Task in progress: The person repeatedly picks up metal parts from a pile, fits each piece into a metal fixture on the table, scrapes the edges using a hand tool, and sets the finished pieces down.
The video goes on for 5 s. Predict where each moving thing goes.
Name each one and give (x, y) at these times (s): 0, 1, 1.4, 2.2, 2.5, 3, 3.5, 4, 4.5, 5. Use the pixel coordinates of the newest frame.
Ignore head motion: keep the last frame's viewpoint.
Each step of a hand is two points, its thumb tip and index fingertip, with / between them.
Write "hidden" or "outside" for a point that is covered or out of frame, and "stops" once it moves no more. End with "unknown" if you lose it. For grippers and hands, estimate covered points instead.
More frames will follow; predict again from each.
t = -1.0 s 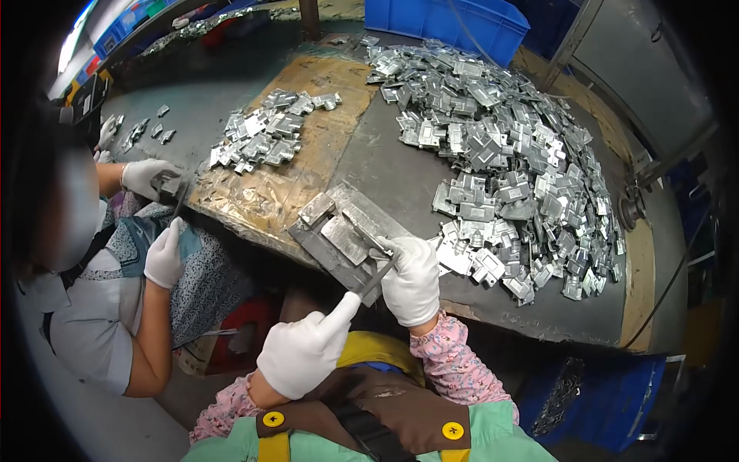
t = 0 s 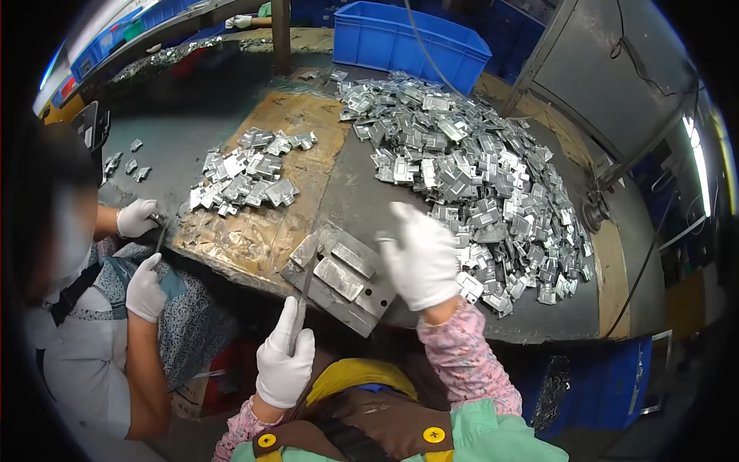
flat metal hand file: (306, 284) (324, 305) (326, 286) (352, 254) (342, 254) (355, 250) (329, 284) (363, 263) (362, 274) (336, 288)
small silver metal part: hidden (331, 257) (350, 266) (353, 267) (351, 266) (355, 264) (362, 275) (368, 278) (365, 278) (362, 275)
left hand: (305, 333)/(289, 298) (314, 350)/(302, 315) (309, 338)/(312, 305) (329, 298)/(337, 266) (318, 304)/(327, 273) (330, 293)/(338, 262) (303, 333)/(311, 302) (337, 308)/(348, 276) (329, 316)/(340, 287) (319, 337)/(323, 306)
right hand: (381, 234)/(398, 205) (342, 268)/(335, 248) (361, 282)/(360, 269) (359, 280)/(360, 274) (359, 282)/(357, 271) (357, 281)/(357, 272) (372, 290)/(373, 272) stops

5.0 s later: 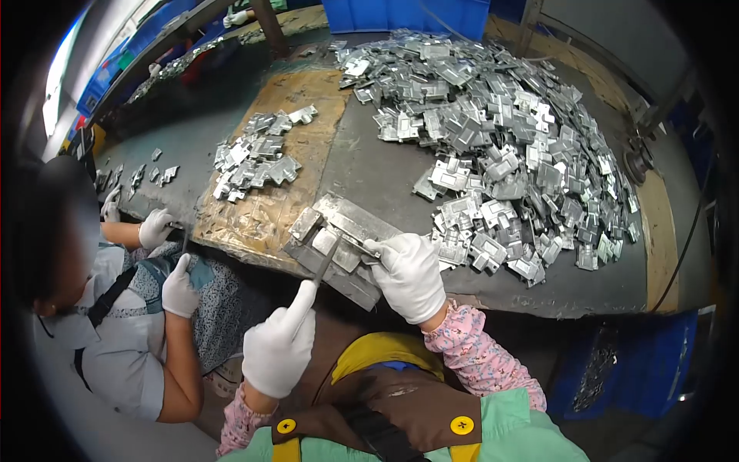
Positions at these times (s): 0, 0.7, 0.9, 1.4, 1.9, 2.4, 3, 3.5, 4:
flat metal hand file: (326, 261) (379, 249) (375, 266) (382, 240) (286, 282) (341, 266) (337, 284) (321, 279) (317, 277)
small silver metal part: (359, 245) (357, 242) (357, 242) (357, 239) (304, 183) hidden hidden hidden hidden
small silver metal part: hidden hidden hidden hidden hidden (437, 173) (381, 218) (383, 241) (340, 233)
left hand: (311, 313)/(312, 280) (351, 305)/(359, 267) (351, 325)/(355, 287) (363, 295)/(365, 259) (293, 312)/(273, 275) (329, 318)/(321, 284) (331, 334)/(321, 303) (316, 327)/(305, 296) (318, 324)/(304, 294)
right hand: (378, 260)/(370, 246) (376, 262)/(368, 247) (374, 264)/(369, 249) (372, 262)/(367, 247) (295, 201)/(304, 161) (447, 177)/(435, 150) (372, 230)/(368, 211) (386, 244)/(391, 232) (345, 252)/(367, 246)

